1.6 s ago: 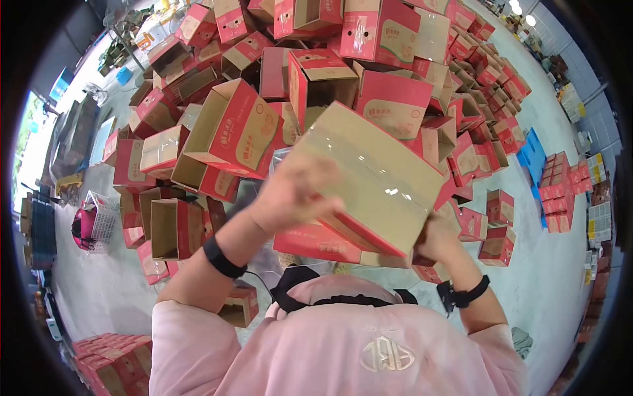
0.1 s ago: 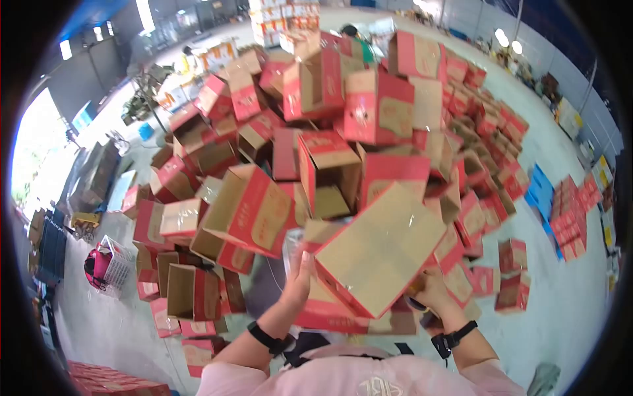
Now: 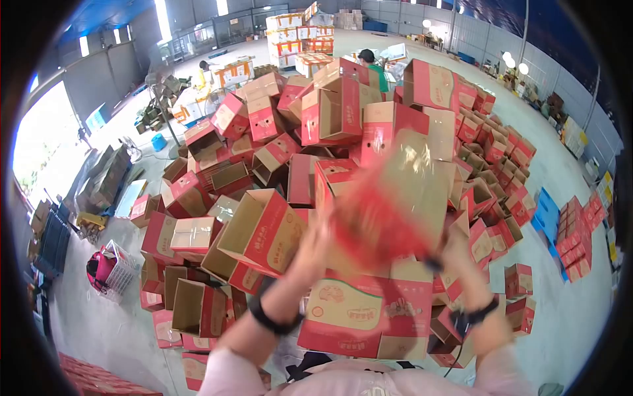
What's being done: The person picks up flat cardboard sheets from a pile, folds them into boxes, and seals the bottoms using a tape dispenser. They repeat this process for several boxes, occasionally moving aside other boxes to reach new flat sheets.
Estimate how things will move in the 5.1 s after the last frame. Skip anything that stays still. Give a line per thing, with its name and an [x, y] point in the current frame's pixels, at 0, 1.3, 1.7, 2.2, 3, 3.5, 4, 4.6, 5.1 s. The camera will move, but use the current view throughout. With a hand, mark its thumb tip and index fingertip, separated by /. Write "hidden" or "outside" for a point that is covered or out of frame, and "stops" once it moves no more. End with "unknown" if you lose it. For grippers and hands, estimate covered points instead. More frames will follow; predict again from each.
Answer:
yellow tape dispenser: [435, 255] [457, 291] [432, 292] [433, 233] [393, 244] [462, 233] [416, 245] [437, 245] [411, 282]
red and brown cardboard box: [366, 309] [395, 293] [382, 268] [374, 255] [405, 288] [402, 296] [370, 295] [372, 288] [342, 292]
left hand: [325, 225]/[328, 203] [305, 270]/[307, 252] [331, 238]/[315, 213] [319, 268]/[324, 247] [395, 319]/[405, 304] [448, 339]/[471, 314] [379, 334]/[393, 315] [345, 248]/[334, 234] [369, 333]/[374, 294]
right hand: [428, 239]/[437, 215] [469, 310]/[470, 296] [440, 321]/[448, 282] [439, 250]/[444, 225] [399, 263]/[402, 232] [479, 235]/[477, 219] [435, 241]/[426, 228] [463, 243]/[453, 229] [432, 291]/[442, 262]

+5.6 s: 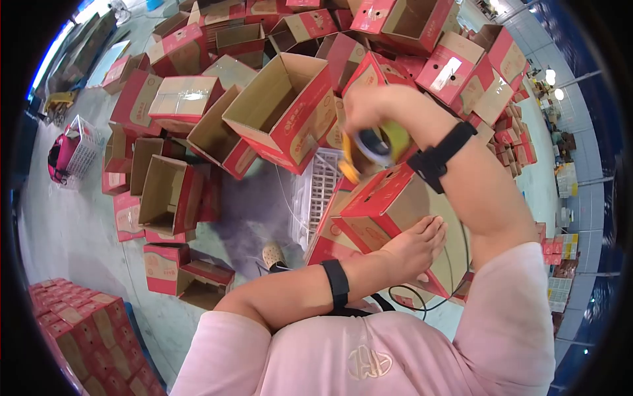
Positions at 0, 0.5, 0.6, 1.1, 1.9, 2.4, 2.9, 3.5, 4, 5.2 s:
yellow tape dispenser: [370, 148] [486, 254] [494, 294] [482, 237] [519, 249] [436, 270] [538, 60] [438, 253] [468, 275] [488, 196]
red and brown cardboard box: [404, 218] [440, 237] [446, 239] [443, 226] [442, 235] [441, 230] hidden hidden hidden hidden
red and brown cardboard box: [331, 238] [331, 238] [331, 238] [331, 238] [331, 238] [331, 238] [331, 238] [372, 226] [396, 242] [426, 245]
left hand: [425, 279]/[443, 235] [425, 277]/[443, 250] [426, 277]/[444, 250] [406, 268]/[420, 227] [425, 289]/[448, 268] [439, 265]/[446, 231] [441, 58]/[434, 41] [357, 212]/[352, 201] [416, 179]/[408, 139] [495, 289]/[516, 273]
right hand: [344, 130]/[361, 122] [496, 276]/[504, 249] [498, 311]/[507, 287] [479, 235]/[482, 225] [525, 249]/[523, 239] [429, 270]/[437, 252] [554, 83]/[546, 72] [438, 265]/[437, 256] [477, 298]/[480, 271] [494, 213]/[499, 195]

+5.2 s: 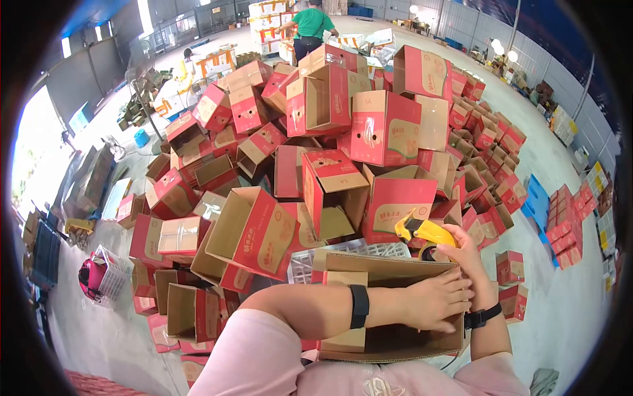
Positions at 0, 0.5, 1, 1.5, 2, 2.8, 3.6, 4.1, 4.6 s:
yellow tape dispenser: [426, 236] [426, 261] [476, 244] [398, 233] [311, 247] [425, 320] [351, 246] [424, 344] [477, 316]
red and brown cardboard box: [388, 307] [374, 300] [370, 288] [350, 292] [327, 295] [378, 285] [350, 299] [393, 283] [384, 275]
left hand: [452, 328]/[475, 301] [329, 342]/[345, 337] [344, 253]/[335, 235] [365, 324]/[375, 293] [365, 331]/[374, 295] [351, 308]/[352, 284] [369, 346]/[378, 318] [380, 338]/[390, 310] [398, 302]/[402, 290]
right hand: [439, 249]/[441, 227] [441, 268]/[430, 251] [501, 269]/[494, 229] [416, 231]/[421, 213] [290, 243]/[303, 230] [420, 328]/[423, 315] [330, 241]/[343, 230] [424, 345]/[428, 336] [482, 322]/[484, 298]

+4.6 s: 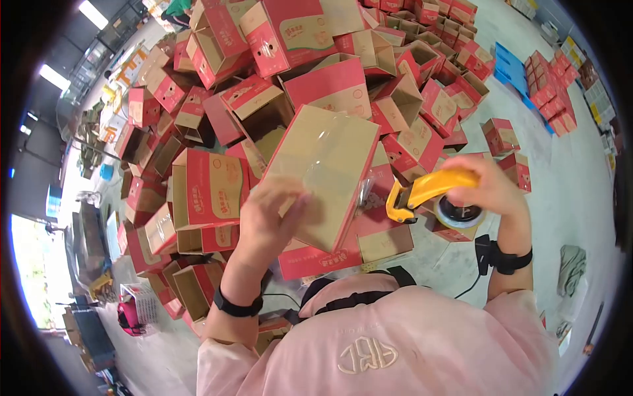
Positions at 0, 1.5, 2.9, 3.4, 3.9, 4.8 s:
yellow tape dispenser: [437, 196] [280, 141] [413, 204] outside [390, 179] [359, 210]
red and brown cardboard box: [318, 176] [295, 184] [329, 178] outside [164, 157] [164, 157]
red and brown cardboard box: [361, 233] [361, 233] [361, 233] [361, 233] [318, 210] [248, 217]
left hand: [304, 204]/[302, 187] [288, 158]/[284, 152] [236, 199]/[243, 195] [101, 80]/[98, 78] [286, 233]/[279, 224] [219, 202]/[204, 175]
right hand: [448, 204]/[440, 170] [350, 209]/[351, 207] [411, 212]/[400, 215] outside [391, 186]/[393, 181] [392, 244]/[387, 183]

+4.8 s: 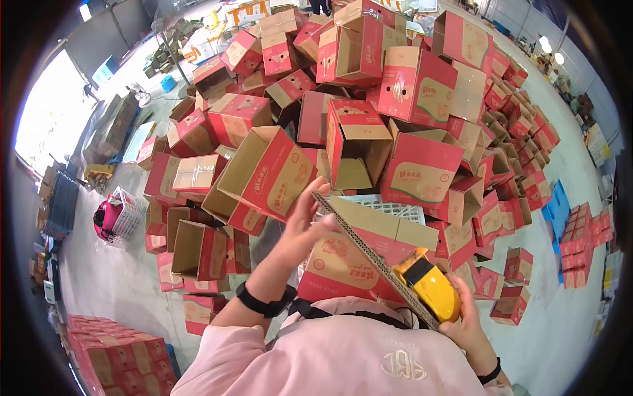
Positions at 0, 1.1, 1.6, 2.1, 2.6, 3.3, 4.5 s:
yellow tape dispenser: [429, 287] [424, 169] [452, 167] [418, 214] [417, 242] [308, 183] [463, 223]
red and brown cardboard box: [376, 259] [376, 247] [371, 257] [362, 247] [372, 246] [343, 243] [394, 248]
left hand: [331, 218]/[321, 180] [368, 278]/[372, 268] [367, 285]/[391, 262] [338, 208]/[328, 194] [359, 214]/[345, 183] [371, 296]/[383, 250] [332, 288]/[342, 256]
right hand: [443, 325]/[456, 277] [432, 181]/[432, 154] [469, 171]/[467, 159] [438, 217]/[432, 202] [423, 273]/[440, 239] [288, 176]/[299, 170] [457, 218]/[467, 209]

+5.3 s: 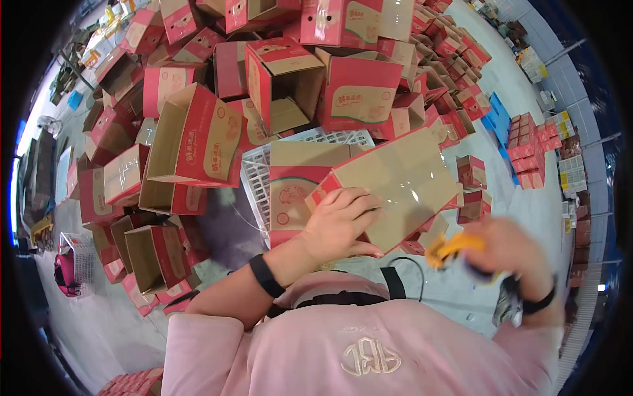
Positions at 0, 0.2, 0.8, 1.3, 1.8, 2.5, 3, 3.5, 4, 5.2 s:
yellow tape dispenser: [462, 252] [422, 241] outside [406, 194] [429, 198] [427, 156] [391, 100] [478, 92] [395, 141] [243, 135]
red and brown cardboard box: [388, 193] [382, 184] outside outside outside hidden hidden hidden hidden hidden
red and brown cardboard box: [302, 183] [302, 183] [302, 183] [327, 198] [347, 201] [386, 176] [348, 189] [370, 182] [358, 173] [300, 190]
left hand: [376, 256]/[384, 213] [381, 254]/[391, 216] [334, 15]/outside [288, 217]/[275, 200] [262, 190]/[268, 174] [299, 142]/[280, 106] [361, 216]/[364, 200] [386, 223]/[402, 201] [289, 150]/[293, 135] [347, 233]/[343, 178]
right hand: [463, 247]/[463, 227] [423, 245]/[428, 226] [449, 14]/outside [407, 204]/[406, 199] [431, 206]/[428, 197] [430, 183]/[431, 152] [397, 100]/[395, 92] [487, 99]/[487, 89] [415, 144]/[405, 125] [218, 137]/[228, 122]

